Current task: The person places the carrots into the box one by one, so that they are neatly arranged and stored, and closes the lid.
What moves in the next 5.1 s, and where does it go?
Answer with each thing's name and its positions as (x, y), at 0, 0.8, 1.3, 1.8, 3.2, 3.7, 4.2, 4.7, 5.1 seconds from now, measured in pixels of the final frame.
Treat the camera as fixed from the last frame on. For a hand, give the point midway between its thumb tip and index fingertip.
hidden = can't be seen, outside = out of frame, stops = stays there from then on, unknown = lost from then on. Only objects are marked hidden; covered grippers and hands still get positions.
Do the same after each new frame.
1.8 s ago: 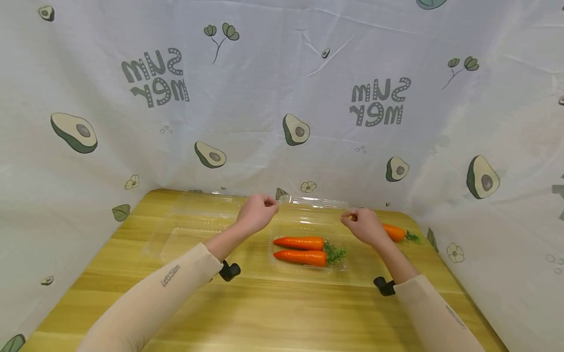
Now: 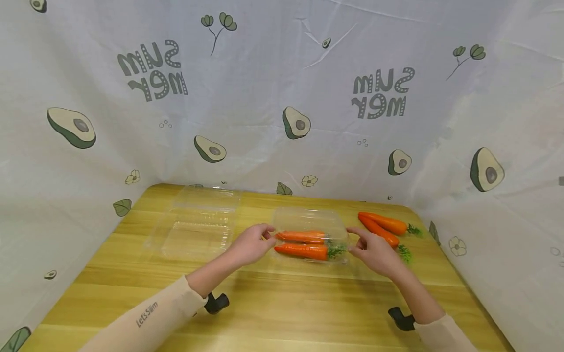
left hand: (287, 237) (282, 244) (282, 252) (286, 258) (288, 261) (287, 261) (287, 261) (287, 260) (291, 254)
right hand: (358, 240) (359, 245) (358, 243) (357, 261) (354, 263) (353, 264) (355, 266) (354, 265) (351, 261)

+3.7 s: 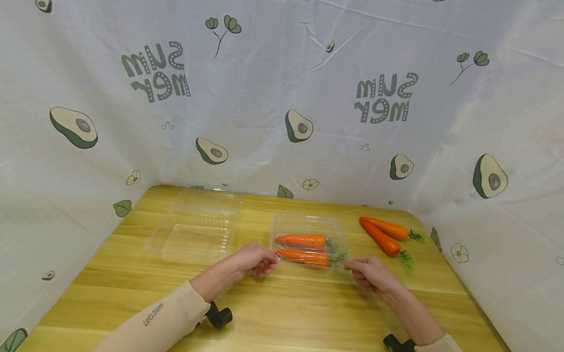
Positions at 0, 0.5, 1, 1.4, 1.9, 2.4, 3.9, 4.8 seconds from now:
left hand: (288, 265) (288, 265) (288, 264) (292, 257) (294, 255) (290, 257) (201, 230) (159, 228)
right hand: (355, 269) (357, 271) (356, 270) (352, 266) (354, 263) (354, 259) (374, 242) (379, 236)

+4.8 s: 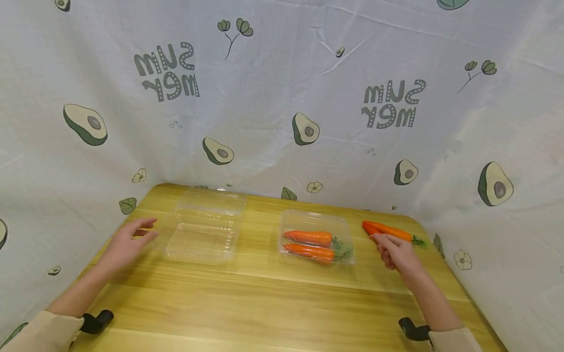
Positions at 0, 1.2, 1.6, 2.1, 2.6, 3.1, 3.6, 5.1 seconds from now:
right hand: (384, 240) (395, 235) (401, 238) (406, 245) (407, 248) (411, 248) unknown

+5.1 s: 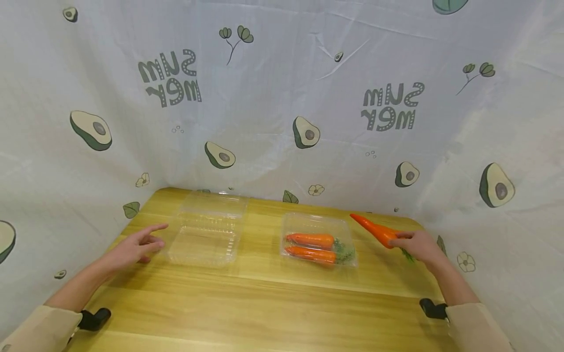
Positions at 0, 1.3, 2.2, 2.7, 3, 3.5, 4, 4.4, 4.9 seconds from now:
orange carrot with green top: (377, 232) (333, 208) (291, 206) (270, 207) (259, 209) (239, 214) (223, 218) (215, 223) (212, 228)
right hand: (405, 240) (358, 215) (316, 211) (295, 211) (283, 213) (263, 216) (247, 220) (239, 225) (238, 232)

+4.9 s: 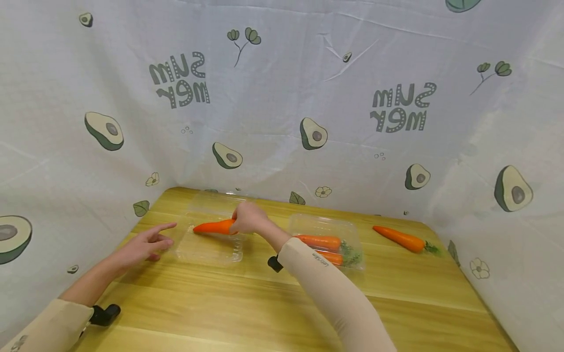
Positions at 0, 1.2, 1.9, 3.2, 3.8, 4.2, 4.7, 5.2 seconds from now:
right hand: (244, 233) (243, 235) (238, 230) (284, 210) (316, 208) (333, 207) (353, 208) (370, 210)

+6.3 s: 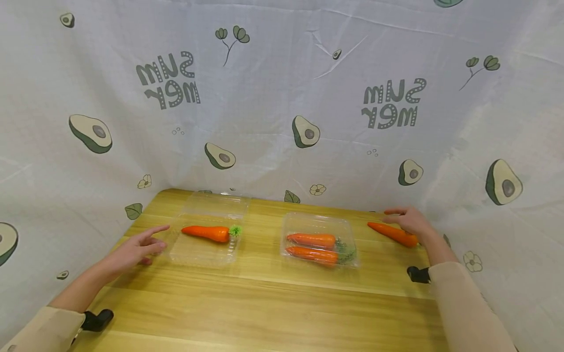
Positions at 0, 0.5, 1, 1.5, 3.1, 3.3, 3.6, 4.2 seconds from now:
right hand: (396, 218) (404, 223) (411, 230) (419, 234) (421, 241) (421, 241) (419, 240) (416, 234)

